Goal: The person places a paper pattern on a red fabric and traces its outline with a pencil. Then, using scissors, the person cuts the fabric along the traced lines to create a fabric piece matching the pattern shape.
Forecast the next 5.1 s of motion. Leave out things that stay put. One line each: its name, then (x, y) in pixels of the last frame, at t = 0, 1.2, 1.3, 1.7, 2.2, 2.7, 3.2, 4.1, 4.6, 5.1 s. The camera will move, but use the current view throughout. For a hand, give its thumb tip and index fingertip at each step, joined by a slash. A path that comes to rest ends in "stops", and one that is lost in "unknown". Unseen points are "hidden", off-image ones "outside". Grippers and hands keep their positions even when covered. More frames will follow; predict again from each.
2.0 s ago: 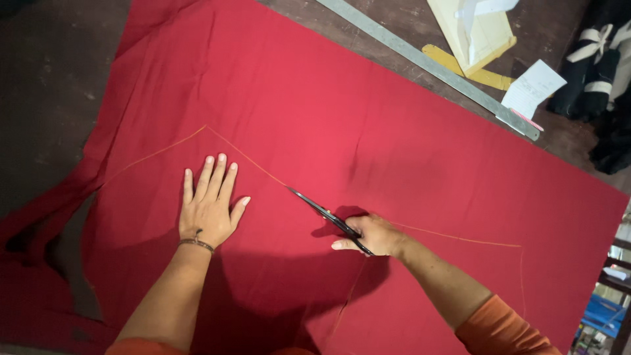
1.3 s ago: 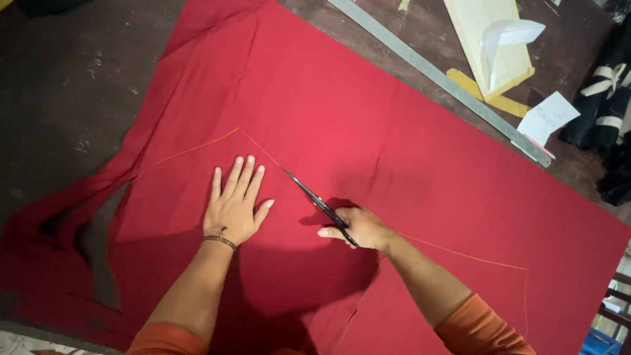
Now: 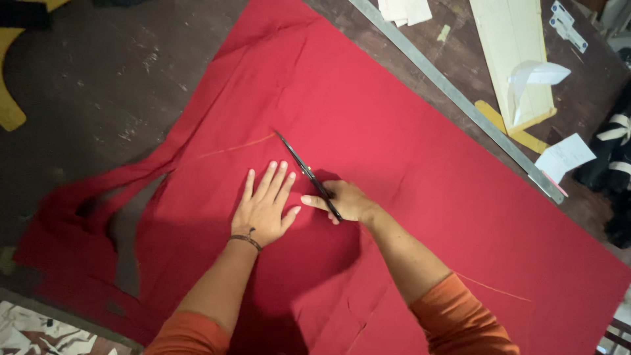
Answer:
black-handled tailor scissors: (312, 177) (316, 121) (311, 125) (300, 130) (284, 139) (267, 146) (243, 147) (213, 143) (275, 187) outside
red fabric pattern piece: (251, 256) (251, 256) (251, 256) (251, 256) (251, 256) (251, 256) (251, 256) (251, 256) (251, 256) (273, 251)
left hand: (297, 209)/(294, 174) (297, 207)/(293, 174) (297, 208)/(293, 175) (297, 208)/(293, 175) (295, 209)/(292, 175) (294, 208)/(291, 175) (294, 209)/(290, 176) (291, 209)/(290, 176) (197, 206)/(191, 194) (155, 261)/(147, 259)
right hand: (303, 202)/(322, 207) (339, 144)/(351, 121) (331, 149)/(342, 125) (318, 156)/(329, 130) (302, 164)/(316, 137) (286, 168)/(299, 143) (271, 154)/(274, 141) (246, 149)/(247, 134) (279, 234)/(308, 218) outside

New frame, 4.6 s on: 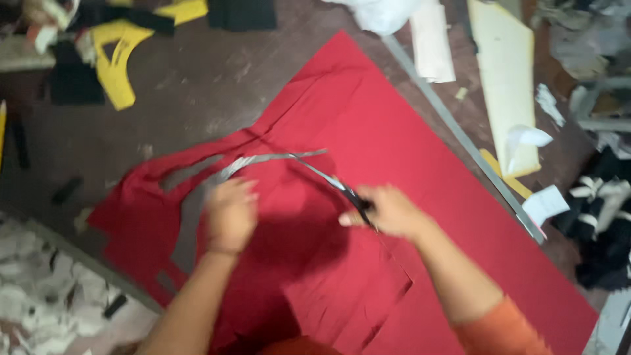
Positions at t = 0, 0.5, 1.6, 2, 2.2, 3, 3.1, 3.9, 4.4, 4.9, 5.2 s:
black-handled tailor scissors: (339, 186) (344, 351) (324, 279) (349, 275) (354, 274) (369, 276) (374, 285) (319, 344) (372, 314) (302, 314) (292, 337)
red fabric pattern piece: (301, 251) (300, 256) (318, 278) (335, 277) (339, 276) (331, 279) (323, 277) (309, 265) (311, 236) (367, 268) (336, 269)
left hand: (255, 200)/(252, 189) (201, 247)/(194, 244) (266, 264)/(235, 249) (290, 264)/(262, 245) (295, 262)/(266, 244) (282, 262)/(256, 247) (269, 262)/(246, 247) (212, 281)/(213, 255) (249, 208)/(222, 172) (336, 270)/(339, 256) (311, 264)/(308, 262)
right hand: (341, 224)/(361, 216) outside (349, 312)/(357, 301) (372, 309)/(387, 297) (375, 305)/(393, 296) (371, 316)/(392, 314) (365, 325)/(388, 324) outside (346, 334)/(355, 336) (283, 328)/(287, 334) (280, 352)/outside

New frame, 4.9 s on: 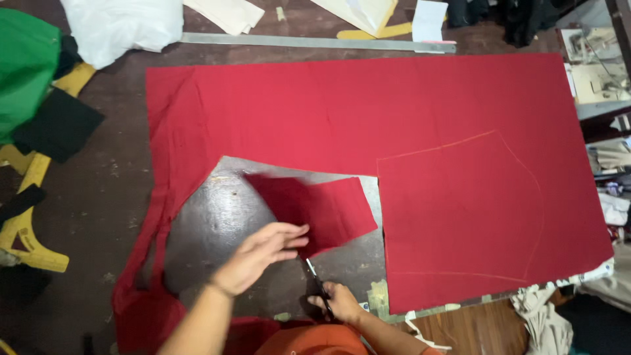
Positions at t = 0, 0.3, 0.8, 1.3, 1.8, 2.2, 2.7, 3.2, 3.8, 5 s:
black-handled tailor scissors: (315, 279) (311, 302) outside (413, 321) (542, 337) (549, 319) (547, 318) (549, 306) (554, 284) (562, 259)
red fabric pattern piece: (317, 211) (312, 228) (425, 181) hidden hidden hidden hidden hidden hidden hidden
left hand: (281, 238)/(283, 225) (281, 245)/(281, 244) (375, 203)/(379, 194) (304, 277)/(309, 269) (399, 310)/(400, 299) (391, 306)/(391, 298) (381, 306)/(398, 296) (377, 301)/(395, 296) (364, 297)/(385, 295) unknown
right hand: (309, 300)/(317, 301) (310, 319)/(320, 316) outside (403, 344)/outside (533, 340)/outside (540, 325)/(542, 343) (537, 322)/(539, 340) (538, 311)/(537, 328) (540, 288)/(539, 305) (551, 263)/(550, 281)

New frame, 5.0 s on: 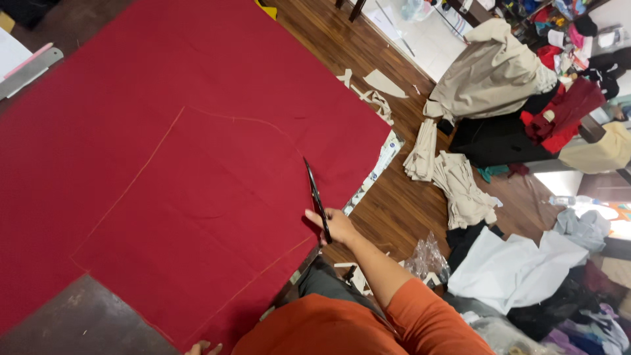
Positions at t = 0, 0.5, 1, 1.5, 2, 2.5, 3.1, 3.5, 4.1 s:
black-handled tailor scissors: (317, 198) (320, 188) (315, 171) (304, 159) (299, 140) (289, 127) (266, 117) (254, 119) (242, 123)
right hand: (304, 217)/(321, 228) (312, 208)/(330, 214) (311, 191)/(330, 195) (300, 176)/(320, 180) (299, 157)/(318, 157) (296, 144)/(313, 139) (277, 132)/(294, 125) (262, 134)/(279, 127) (243, 141)/(262, 134)

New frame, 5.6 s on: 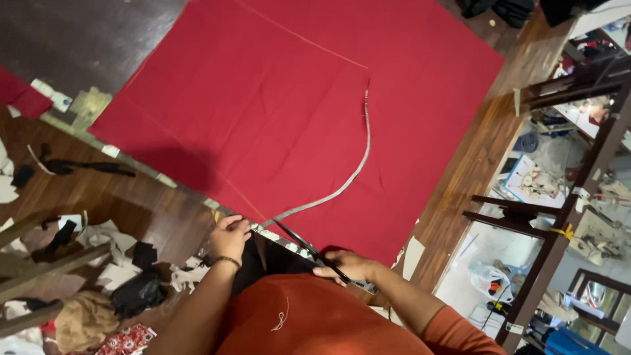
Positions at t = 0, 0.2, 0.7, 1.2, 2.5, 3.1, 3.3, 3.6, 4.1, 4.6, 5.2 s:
black-handled tailor scissors: (308, 248) (293, 247) (282, 245) (275, 237) (234, 199) (203, 170) (198, 166) (184, 155) (148, 131) (124, 112) (196, 152)
red fabric offcut strip: (168, 158) (167, 164) (173, 157) (172, 158) (161, 147) (161, 147) (161, 147) (161, 147) (161, 147) (153, 145) (42, 79)
left hand: (247, 220)/(241, 216) (250, 220)/(242, 217) (259, 220)/(240, 219) (258, 224)/(236, 220) (215, 210)/(205, 185) (187, 208)/(192, 184) (180, 206)/(191, 183) (179, 201)/(189, 180) (175, 201)/(185, 183) (175, 200)/(187, 184) (82, 134)/(76, 122)
right hand: (314, 273)/(326, 274) (292, 270)/(308, 270) (278, 270)/(293, 271) (270, 262)/(285, 262) (226, 225)/(246, 228) (198, 199)/(222, 201) (190, 192)/(215, 196) (179, 181)/(203, 184) (140, 153)/(172, 161) (118, 134)/(153, 142) (181, 182)/(208, 186)

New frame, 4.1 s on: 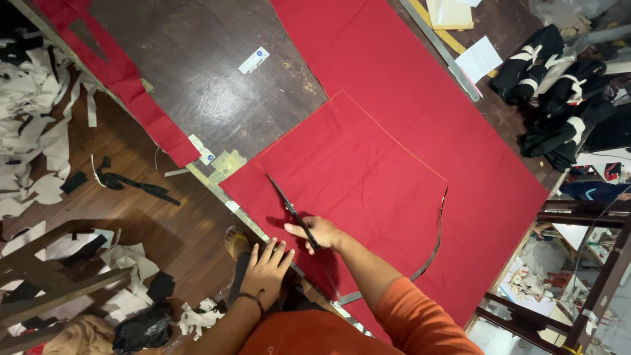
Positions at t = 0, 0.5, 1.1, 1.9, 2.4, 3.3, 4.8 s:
black-handled tailor scissors: (291, 208) (277, 190) (326, 235) (454, 243) (477, 203) (471, 192) (430, 163)
red fabric offcut strip: (258, 207) (255, 204) (197, 137) hidden hidden hidden (265, 133)
left hand: (281, 268)/(291, 251) (281, 267)/(291, 252) (226, 194)/(225, 183) (396, 215)/(402, 197) (440, 216)/(449, 196) (438, 216)/(447, 195) (380, 159)/(382, 136)
right hand: (284, 228)/(299, 236) (272, 209)/(290, 217) (317, 262)/(326, 266) (444, 256)/(438, 272) (483, 223)/(486, 225) (478, 212)/(487, 210) (435, 180)/(446, 181)

